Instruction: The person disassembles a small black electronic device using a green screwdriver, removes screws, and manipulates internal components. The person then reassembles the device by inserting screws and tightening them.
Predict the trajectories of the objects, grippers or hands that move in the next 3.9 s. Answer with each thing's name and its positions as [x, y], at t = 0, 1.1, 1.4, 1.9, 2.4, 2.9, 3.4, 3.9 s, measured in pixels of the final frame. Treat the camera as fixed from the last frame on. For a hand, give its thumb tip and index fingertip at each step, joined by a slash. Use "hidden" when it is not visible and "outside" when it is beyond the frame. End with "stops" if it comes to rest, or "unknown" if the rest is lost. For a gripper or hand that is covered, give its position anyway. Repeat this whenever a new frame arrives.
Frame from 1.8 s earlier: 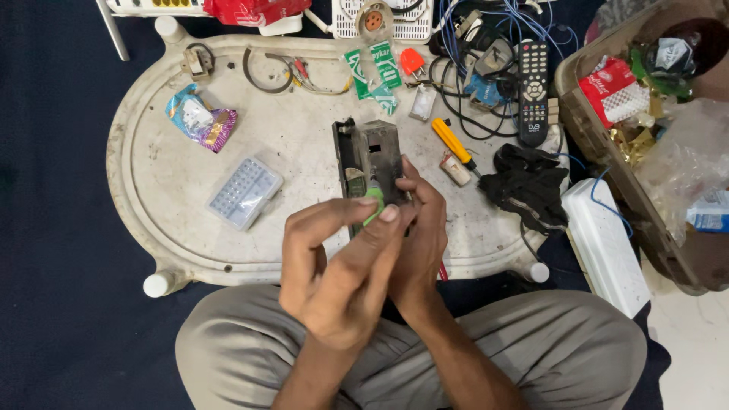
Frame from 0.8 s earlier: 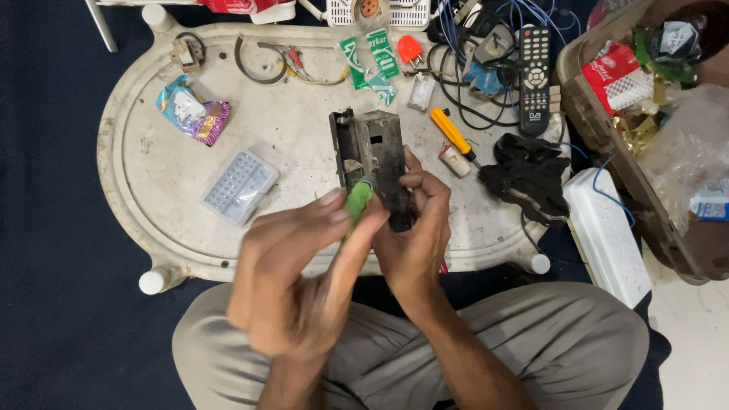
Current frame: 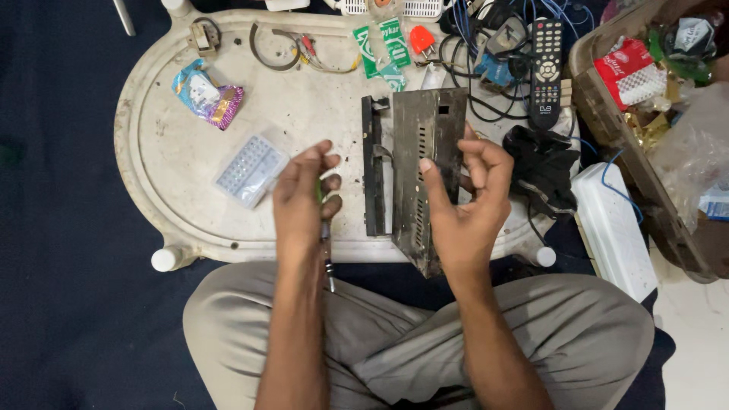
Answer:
green screwdriver: [323, 222] [340, 212] [344, 209] [364, 215] hidden hidden hidden hidden
black metal set-top box: [424, 177] [416, 181] [411, 178] [411, 175] [409, 176] [414, 173] [410, 176] [408, 176]
left hand: [311, 157]/[326, 148] [353, 171]/[347, 172] [379, 206]/[374, 194] [402, 207]/[397, 207] [408, 240]/[399, 229] [413, 234]/[404, 225] [397, 241]/[392, 229] [394, 239]/[391, 225]
right hand: [425, 167]/[466, 144] [414, 168]/[437, 145] [401, 163]/[430, 119] [418, 165]/[418, 128] [406, 181]/[415, 135] [420, 203]/[417, 156] [410, 233]/[403, 208] [405, 248]/[408, 228]

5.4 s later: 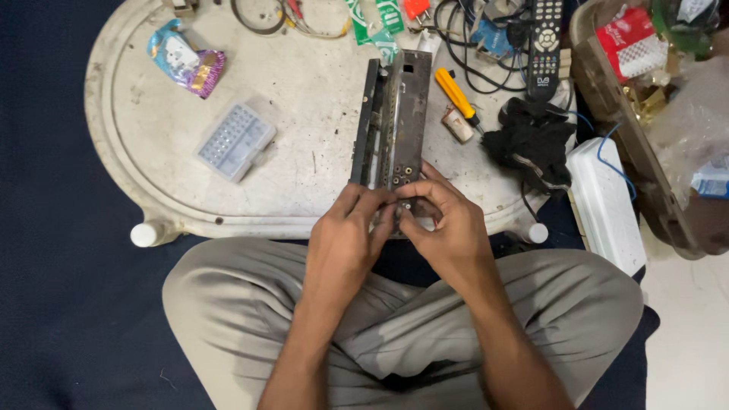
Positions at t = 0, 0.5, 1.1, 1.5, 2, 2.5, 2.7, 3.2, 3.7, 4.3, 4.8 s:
green screwdriver: hidden hidden [334, 174] [366, 179] [362, 173] [354, 170] [349, 169] [347, 166] [374, 164] hidden hidden
left hand: [389, 212]/[389, 195] [392, 213]/[389, 199] [353, 176]/[349, 158] [380, 186]/[383, 172] [373, 186]/[379, 171] [367, 180]/[371, 165] [362, 179]/[364, 162] [362, 177]/[362, 160] [394, 182]/[380, 125] [415, 227]/[432, 188] [417, 231]/[413, 199]
right hand: [402, 213]/[403, 192] [401, 212]/[403, 191] [400, 216]/[395, 191] [399, 223]/[397, 193] [396, 226]/[393, 197] [399, 227]/[392, 200] [398, 226]/[392, 201] [392, 218]/[392, 197] [394, 217]/[395, 198] [407, 223]/[406, 188] [410, 222]/[409, 175]

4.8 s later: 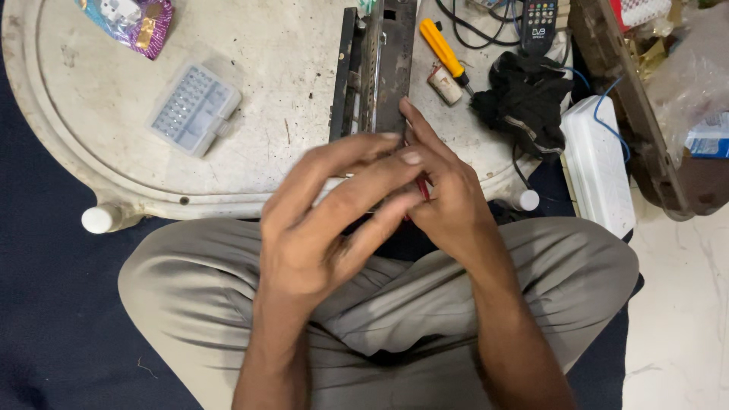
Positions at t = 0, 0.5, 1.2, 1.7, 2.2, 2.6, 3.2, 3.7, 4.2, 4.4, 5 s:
green screwdriver: hidden hidden [391, 163] [388, 171] [385, 180] [334, 163] [388, 173] [390, 153] [374, 167] [368, 172] hidden
left hand: [408, 200]/[405, 162] [409, 192]/[411, 151] [412, 187]/[421, 154] [407, 188]/[400, 163] [405, 185]/[381, 160] [359, 169]/[310, 154] [408, 198]/[400, 176] [413, 189]/[411, 159] [409, 187]/[402, 166] [389, 179]/[373, 154] [409, 186]/[401, 152]
right hand: [396, 188]/[395, 134] [398, 183]/[396, 136] [390, 185]/[388, 140] [387, 187]/[387, 145] [390, 186]/[385, 149] [380, 185]/[380, 163] [386, 180]/[383, 151] [378, 184]/[381, 140] [377, 182]/[384, 146] [391, 186]/[384, 155] [373, 183]/[378, 155]

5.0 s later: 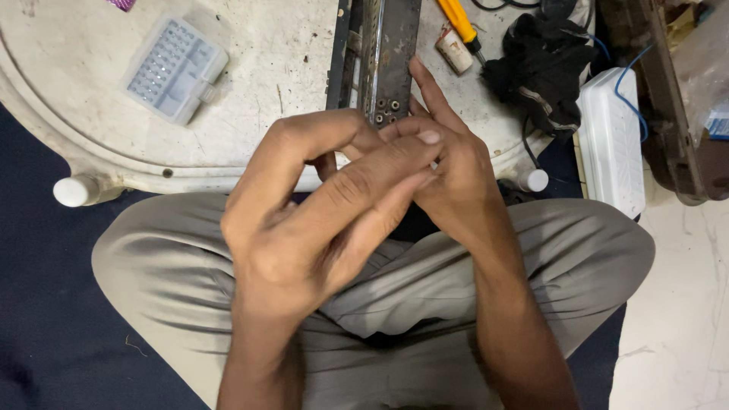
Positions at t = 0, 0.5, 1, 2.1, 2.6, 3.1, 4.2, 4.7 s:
left hand: [427, 170]/[422, 129] [427, 177]/[409, 155] [440, 179]/[427, 158] [430, 172]/[401, 151] [418, 163]/[386, 149] [425, 185]/[411, 160] [308, 62]/[292, 62] [315, 57]/[305, 58]
right hand: [377, 162]/[383, 130] [388, 159]/[383, 124] [386, 161]/[388, 126] [392, 156]/[394, 120] [393, 157]/[389, 130] [396, 155]/[395, 129] [388, 154]/[393, 133] [388, 153]/[395, 133]

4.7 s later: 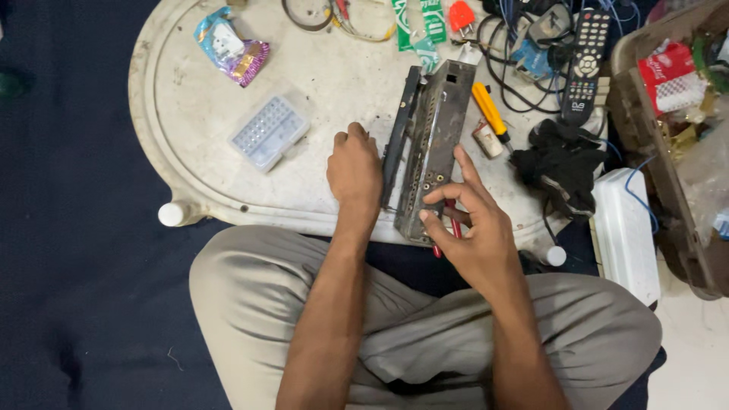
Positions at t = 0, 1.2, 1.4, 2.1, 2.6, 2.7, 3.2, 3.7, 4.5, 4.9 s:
green screwdriver: hidden hidden hidden hidden hidden hidden [312, 280] [295, 299] [269, 296] [349, 217]
black metal set-top box: [435, 151] [435, 148] [436, 145] [433, 144] [455, 137] [453, 139] [449, 136] [444, 147] [421, 136] [420, 137]
left hand: [371, 138]/[363, 138] [417, 232]/[410, 220] [421, 238]/[412, 228] [415, 230]/[404, 221] [415, 202]/[407, 193] [414, 199]/[408, 188] [410, 201]/[406, 194] [397, 212]/[389, 205] [370, 214]/[362, 205] [367, 212]/[362, 201]
right hand: [426, 217]/[433, 202] [428, 216]/[428, 207] [428, 216]/[428, 210] [420, 209]/[421, 194] [428, 182]/[433, 167] [426, 181]/[431, 167] [427, 180]/[433, 165] [417, 195]/[421, 179] [384, 219]/[387, 183] [385, 218]/[386, 182]

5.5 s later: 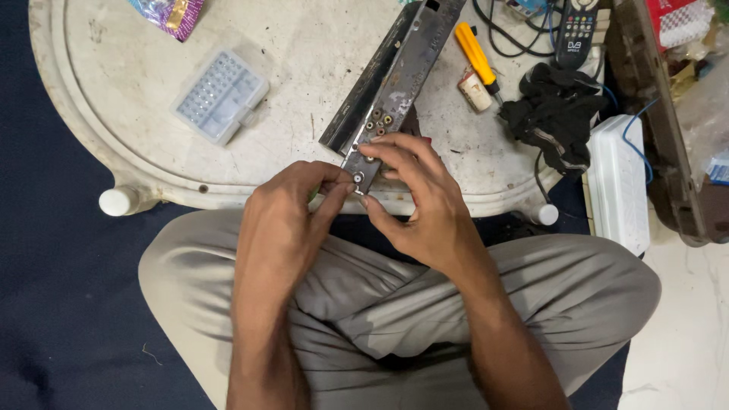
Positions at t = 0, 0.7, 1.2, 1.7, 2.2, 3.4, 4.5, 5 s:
green screwdriver: [312, 197] [273, 256] [243, 302] [243, 295] [244, 297] [243, 180] [312, 179] [325, 187]
left hand: [344, 188]/[341, 174] [350, 191]/[341, 180] [351, 195]/[341, 181] [351, 192]/[340, 184] [349, 194]/[340, 184] [221, 142]/[223, 123] [339, 165]/[350, 153] [357, 170]/[365, 155]
right hand: [368, 201]/[362, 147] [368, 202]/[362, 148] [367, 205]/[361, 150] [366, 204]/[360, 149] [364, 205]/[360, 150] [352, 219]/[360, 149] [362, 200]/[372, 149] [366, 201]/[378, 150]

